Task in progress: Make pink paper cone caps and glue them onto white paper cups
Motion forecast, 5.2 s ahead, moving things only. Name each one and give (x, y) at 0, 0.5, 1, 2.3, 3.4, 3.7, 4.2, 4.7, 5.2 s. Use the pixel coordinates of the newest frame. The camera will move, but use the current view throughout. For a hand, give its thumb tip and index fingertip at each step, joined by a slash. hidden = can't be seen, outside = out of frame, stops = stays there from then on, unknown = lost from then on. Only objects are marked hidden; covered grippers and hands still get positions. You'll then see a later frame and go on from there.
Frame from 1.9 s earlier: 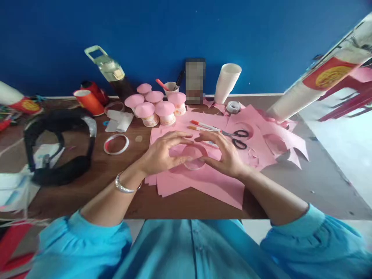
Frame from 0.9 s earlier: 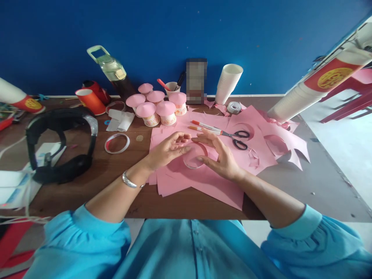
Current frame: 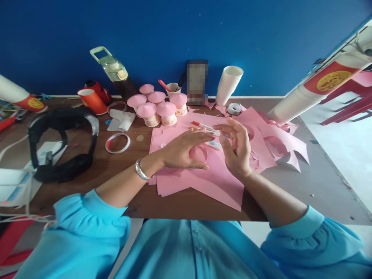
left hand: (209, 171)/(220, 139) (210, 165)/(217, 161) (211, 162)/(218, 160) (199, 166)/(196, 144) (199, 165)/(198, 150) (197, 168)/(197, 147) (182, 147)/(182, 151) (194, 149)/(187, 153) (195, 149)/(189, 153)
right hand: (221, 137)/(225, 120) (220, 136)/(224, 119) (216, 136)/(219, 121) (191, 163)/(197, 133) (189, 160)/(189, 136) (187, 162)/(191, 135) (192, 165)/(197, 132) (191, 161)/(196, 130) (191, 160)/(196, 131)

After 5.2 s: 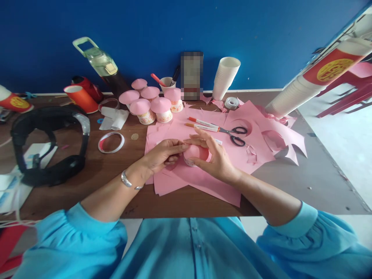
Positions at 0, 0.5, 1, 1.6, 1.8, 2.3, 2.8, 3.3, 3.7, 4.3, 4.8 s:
left hand: (192, 146)/(186, 151) (191, 147)/(184, 151) (191, 147)/(184, 151) (188, 143)/(179, 151) (191, 145)/(182, 151) (192, 144)/(185, 150) (191, 141)/(180, 150) (185, 139)/(180, 137) (186, 139)/(179, 136) (183, 140)/(181, 131) (206, 166)/(217, 127)
right hand: (188, 158)/(192, 127) (188, 159)/(192, 127) (188, 159)/(191, 128) (190, 161)/(196, 126) (189, 161)/(194, 126) (188, 161)/(193, 126) (192, 161)/(197, 124) (192, 159)/(195, 126) (191, 159)/(193, 126) (203, 151)/(210, 116) (228, 130)/(231, 108)

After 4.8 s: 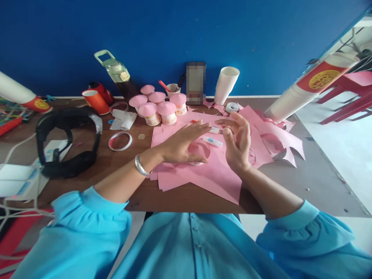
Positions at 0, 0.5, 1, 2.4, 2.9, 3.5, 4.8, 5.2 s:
left hand: (206, 163)/(217, 128) (208, 161)/(220, 153) (200, 169)/(218, 136) (199, 163)/(197, 145) (198, 159)/(192, 142) (199, 165)/(192, 138) (204, 149)/(208, 128) (202, 151)/(207, 131)
right hand: (226, 130)/(229, 111) (225, 126)/(230, 111) (218, 129)/(223, 114) (187, 158)/(191, 129) (186, 153)/(194, 125) (195, 159)/(201, 124) (202, 145)/(202, 126) (198, 152)/(200, 123)

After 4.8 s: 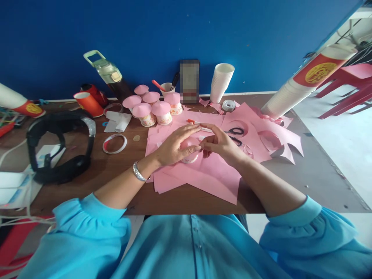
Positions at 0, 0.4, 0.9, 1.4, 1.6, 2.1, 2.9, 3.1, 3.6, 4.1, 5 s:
pink paper cone cap: (191, 146) (190, 146) (191, 146) (191, 147) (191, 146) (186, 147) (186, 145) (186, 145) (186, 146) (187, 146) (125, 72)
white paper cup: (191, 160) (190, 160) (189, 160) (189, 160) (189, 160) (187, 158) (187, 157) (187, 157) (186, 158) (182, 156) (132, 87)
left hand: (200, 149)/(203, 128) (198, 151)/(203, 130) (199, 153)/(204, 132) (200, 155)/(205, 132) (200, 157)/(205, 132) (179, 135)/(177, 124) (183, 149)/(177, 139) (184, 150)/(178, 140) (180, 151)/(172, 131) (192, 158)/(185, 138) (139, 90)/(121, 76)
right hand: (197, 145)/(198, 126) (193, 153)/(195, 122) (193, 152)/(198, 126) (193, 153)/(198, 125) (193, 153)/(198, 125) (194, 151)/(194, 128) (193, 151)/(195, 132) (193, 151)/(194, 133) (197, 144)/(196, 126) (203, 139)/(204, 123) (197, 150)/(189, 144)

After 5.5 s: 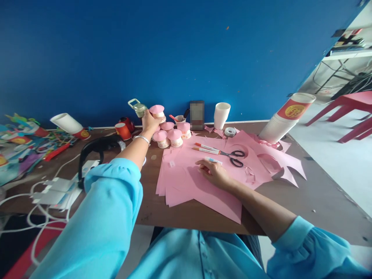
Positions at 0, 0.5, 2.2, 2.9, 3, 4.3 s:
pink paper cone cap: (156, 109) (158, 110) (159, 111) (162, 111) (162, 108) (156, 90)
white paper cup: (159, 118) (160, 118) (160, 120) (161, 119) (161, 118) (159, 102)
left hand: (163, 119)/(152, 111) (164, 120)/(154, 115) (157, 122)/(155, 118) (164, 119)/(153, 103) (162, 120)/(152, 104) (157, 103)/(151, 90)
right hand: (203, 170)/(196, 165) (202, 171)/(194, 167) (201, 172)/(194, 168) (201, 172)/(194, 168) (200, 173)/(194, 168) (200, 169)/(196, 157)

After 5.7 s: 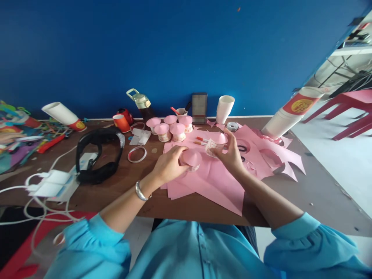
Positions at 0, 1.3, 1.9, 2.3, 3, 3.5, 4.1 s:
pink paper cone cap: (191, 157) (202, 168) (202, 168) (202, 168) (210, 167) (209, 150) (210, 150)
paper cup with pink cone cap: (216, 143) (158, 107) (160, 112) (161, 115) stops
left hand: (191, 167)/(189, 150) (180, 161)/(182, 159) (179, 161)/(182, 160) (176, 159)/(179, 159) (175, 150)/(176, 150) (196, 165)/(194, 149) (200, 166)/(202, 152)
right hand: (210, 148)/(222, 129) (159, 114)/(156, 101) unknown

